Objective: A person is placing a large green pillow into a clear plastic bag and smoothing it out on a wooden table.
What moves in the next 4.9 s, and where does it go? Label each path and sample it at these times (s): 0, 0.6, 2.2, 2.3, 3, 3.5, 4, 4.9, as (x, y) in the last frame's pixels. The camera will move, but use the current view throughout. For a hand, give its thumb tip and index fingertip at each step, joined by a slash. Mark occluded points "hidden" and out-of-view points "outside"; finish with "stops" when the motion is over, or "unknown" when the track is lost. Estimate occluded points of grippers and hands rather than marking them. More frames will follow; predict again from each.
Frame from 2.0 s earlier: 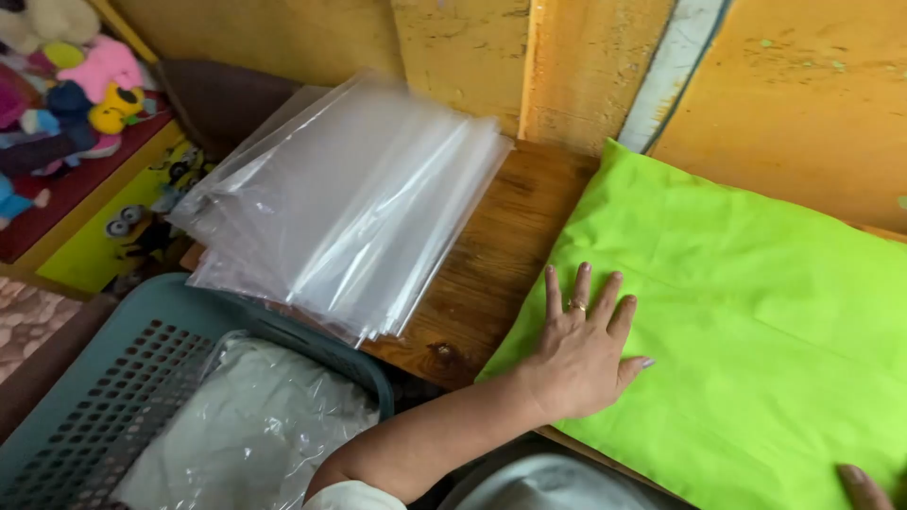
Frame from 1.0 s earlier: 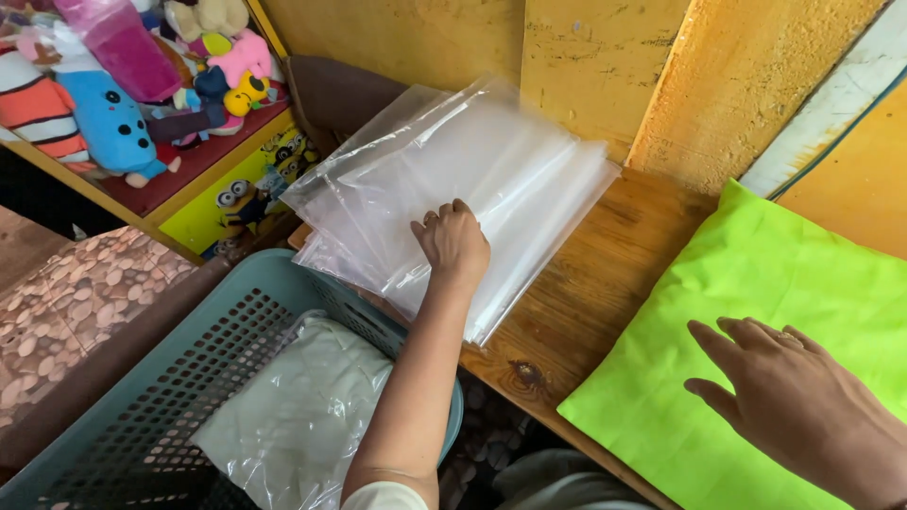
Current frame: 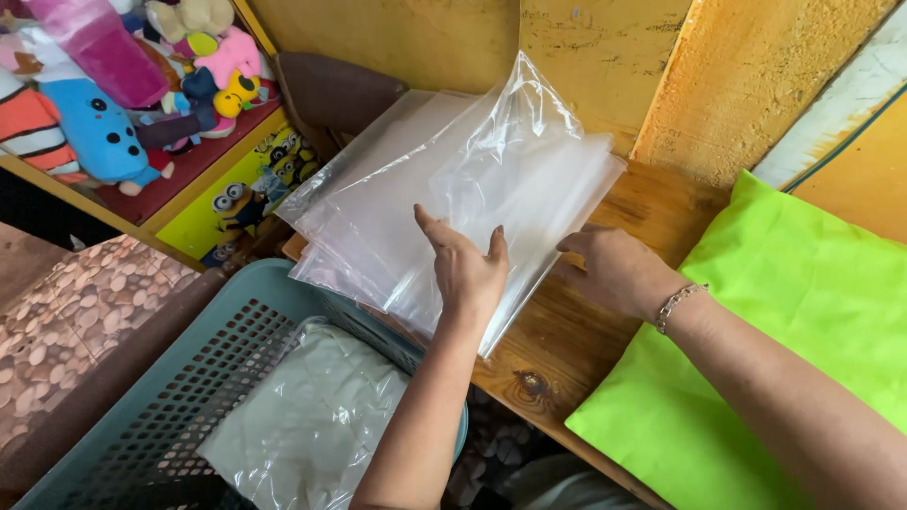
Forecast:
clear plastic bag: (496, 198) (558, 238) (817, 317) (817, 296) (756, 293) (731, 272) (735, 248) (750, 260)
left hand: (497, 236)/(422, 207) (599, 363)/(609, 310) (699, 344)/(665, 302) (740, 381)/(697, 304) (769, 432)/(762, 359) (834, 494)/(822, 397) (838, 432)/(804, 347) (821, 333)/(806, 335)
right hand: (564, 270)/(560, 251) (628, 246)/(626, 249) unknown

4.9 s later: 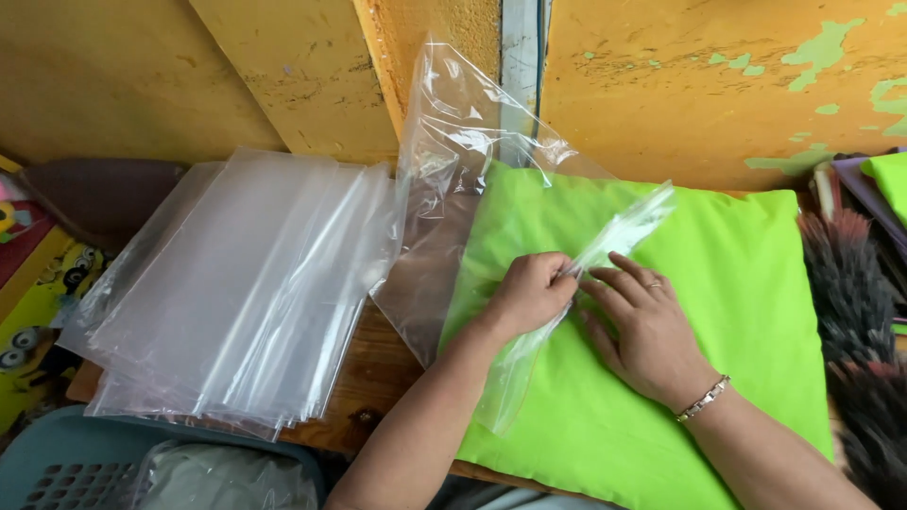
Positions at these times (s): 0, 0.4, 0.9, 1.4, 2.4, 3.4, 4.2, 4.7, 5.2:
large lime green pillow: (641, 333) (641, 333) (641, 333) (641, 333) (641, 333) (689, 338) (806, 333) (826, 341) (738, 361)
clear plastic bag: (503, 241) (495, 233) (509, 238) (506, 243) (507, 245) (441, 249) (432, 256) stops
left hand: (572, 280)/(566, 284) (568, 281)/(570, 283) (523, 249)/(523, 243) (546, 274)/(554, 260) (532, 267)/(557, 257) (570, 308)/(527, 242) (563, 283)/(529, 212) (550, 309)/(582, 262) (557, 301)/(587, 235)
right hand: (585, 312)/(581, 287) (596, 310)/(594, 299) (601, 319)/(608, 322) (619, 334)/(608, 316) (683, 262)/(689, 270) (715, 328)/(707, 294) (838, 384)/(847, 313) (881, 401)/(857, 328) (748, 399)/(677, 329)

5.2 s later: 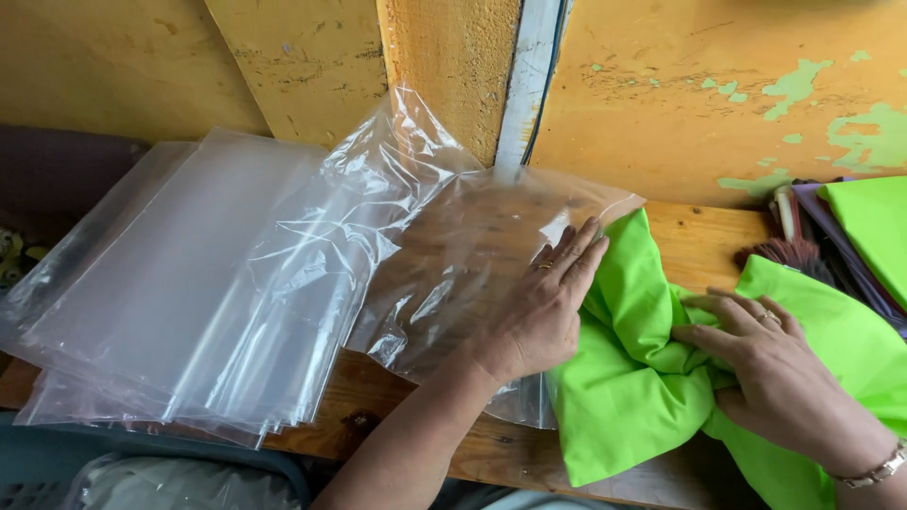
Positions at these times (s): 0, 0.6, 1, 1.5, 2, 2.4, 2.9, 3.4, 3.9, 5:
large lime green pillow: (723, 361) (713, 357) (714, 322) (695, 317) (668, 318) (666, 323) (661, 322) (636, 329) (597, 319) (653, 352)
clear plastic bag: (446, 255) (450, 253) (460, 242) (463, 235) (476, 251) (459, 250) (458, 256) (455, 258) (432, 262) (532, 246)
left hand: (568, 300)/(604, 236) (571, 303)/(615, 237) (594, 334)/(655, 266) (592, 308)/(573, 287) (640, 342)/(623, 303) (636, 325)/(611, 248) (633, 318)/(600, 254) (636, 320)/(607, 234) (637, 338)/(616, 245) (711, 318)/(686, 245)
right hand: (733, 397)/(671, 331) (676, 363)/(599, 318) (673, 310)/(628, 240) (642, 328)/(641, 242) (628, 338)/(626, 302) (625, 354)/(653, 252) (769, 330)/(809, 234) (726, 423)/(708, 344) (689, 380)/(670, 332) (734, 433)/(774, 351)

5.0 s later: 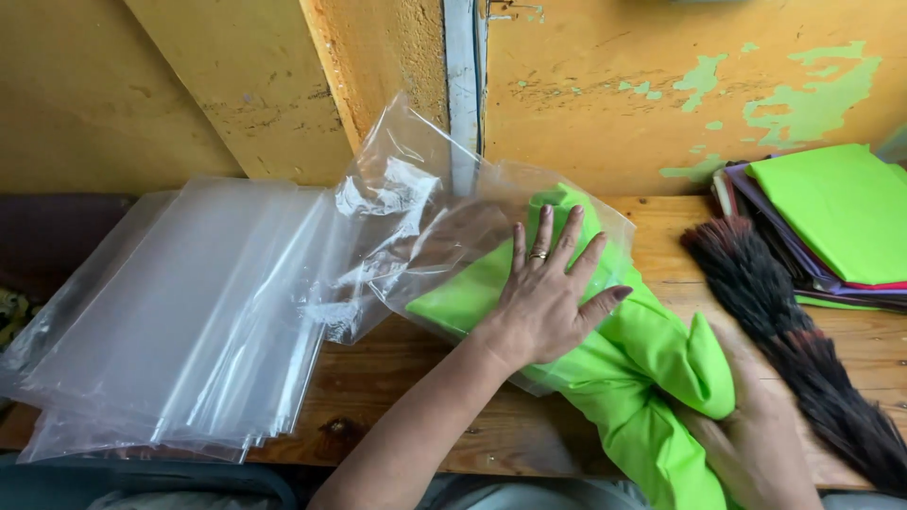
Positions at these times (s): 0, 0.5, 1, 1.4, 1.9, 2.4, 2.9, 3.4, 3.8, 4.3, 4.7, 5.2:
large lime green pillow: (595, 333) (562, 322) (547, 300) (558, 310) (567, 311) (559, 304) (548, 292) (561, 310) (575, 319) (577, 321) (564, 321) (593, 323)
clear plastic bag: (468, 248) (454, 245) (428, 242) (422, 243) (428, 241) (424, 244) (416, 242) (432, 231) (436, 231) (447, 220) (455, 220) (464, 229)
left hand: (622, 291)/(606, 231) (578, 301)/(576, 245) (583, 313)/(567, 249) (573, 307)/(563, 241) (581, 307)/(564, 232) (574, 303)/(556, 232) (589, 315)/(559, 237) (596, 320)/(567, 242) (588, 325)/(555, 228) (565, 282)/(528, 230) (566, 287)/(546, 231) (546, 275)/(534, 215)
right hand: (670, 397)/(696, 317) (635, 379)/(580, 311) (613, 337)/(584, 287) (652, 343)/(668, 306) (615, 367)/(612, 315) (618, 362)/(585, 290) (613, 311)/(576, 261) (596, 384)/(594, 290) (606, 300)/(615, 226) (638, 259)/(638, 247) (584, 403)/(606, 312) (660, 343)/(633, 323)

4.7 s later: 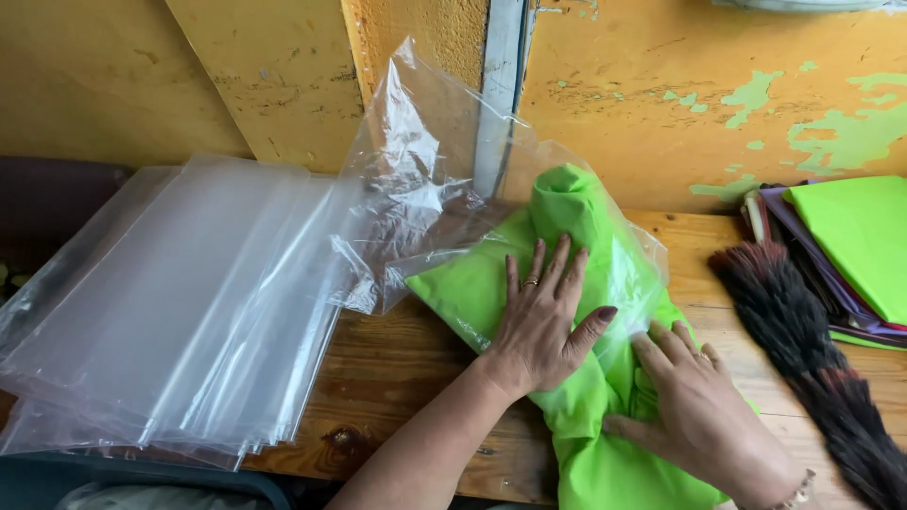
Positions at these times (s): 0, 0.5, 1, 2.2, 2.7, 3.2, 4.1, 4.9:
large lime green pillow: (588, 340) (621, 346) (588, 342) (571, 326) (567, 350) (577, 350) (560, 342) (568, 337)
clear plastic bag: (489, 227) (503, 239) (494, 241) (473, 250) (460, 239) (483, 261) (487, 253) (487, 247)
left hand: (609, 312)/(584, 246) (595, 300)/(578, 229) (639, 347)/(624, 265) (585, 281)/(544, 224) (634, 339)/(607, 249) (592, 294)/(566, 223) (603, 306)/(574, 239) (577, 282)/(573, 232)
right hand: (603, 429)/(634, 334) (694, 374)/(664, 350) (632, 391)/(607, 288) (630, 325)/(594, 271) (614, 326)/(608, 316) (659, 331)/(617, 291) (612, 289)/(620, 287) (573, 382)/(587, 297)

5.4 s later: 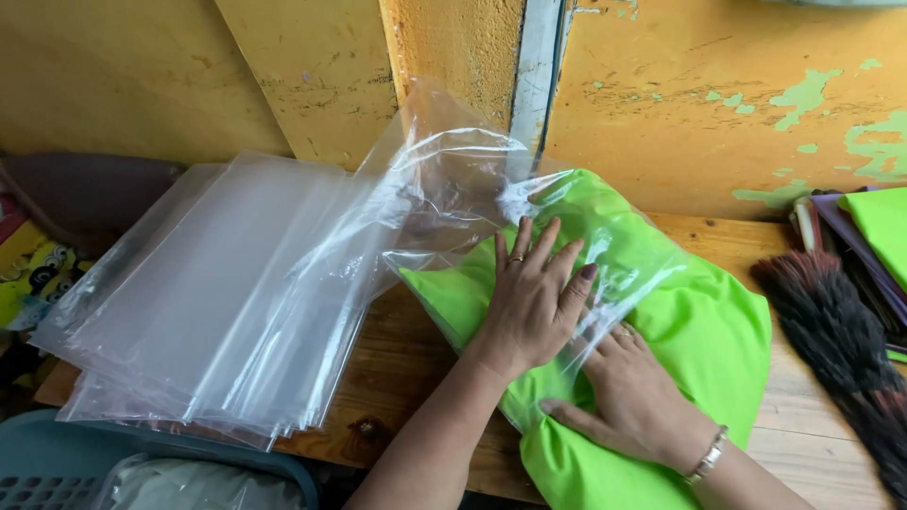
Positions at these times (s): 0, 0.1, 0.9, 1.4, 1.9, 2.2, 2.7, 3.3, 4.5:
large lime green pillow: (602, 340) (603, 340) (610, 339) (606, 338) (577, 336) (576, 320) (572, 321) (571, 312) (551, 304)
clear plastic bag: (503, 248) (503, 247) (511, 241) (516, 239) (513, 236) (522, 223) (514, 230) (517, 235) (516, 238)
left hand: (589, 271)/(584, 238) (602, 281)/(591, 250) (660, 344)/(643, 278) (660, 363)/(634, 259) (630, 310)/(644, 263) (655, 343)/(677, 298) (627, 318)/(626, 256) (629, 330)/(631, 271) (637, 326)/(641, 269)
right hand: (539, 407)/(545, 323) (544, 402)/(545, 334) (576, 329)/(573, 317) (703, 285)/(734, 251) (590, 375)/(602, 327) (600, 362)/(620, 286) (609, 416)/(607, 316) (656, 348)/(666, 300) (612, 437)/(612, 316)

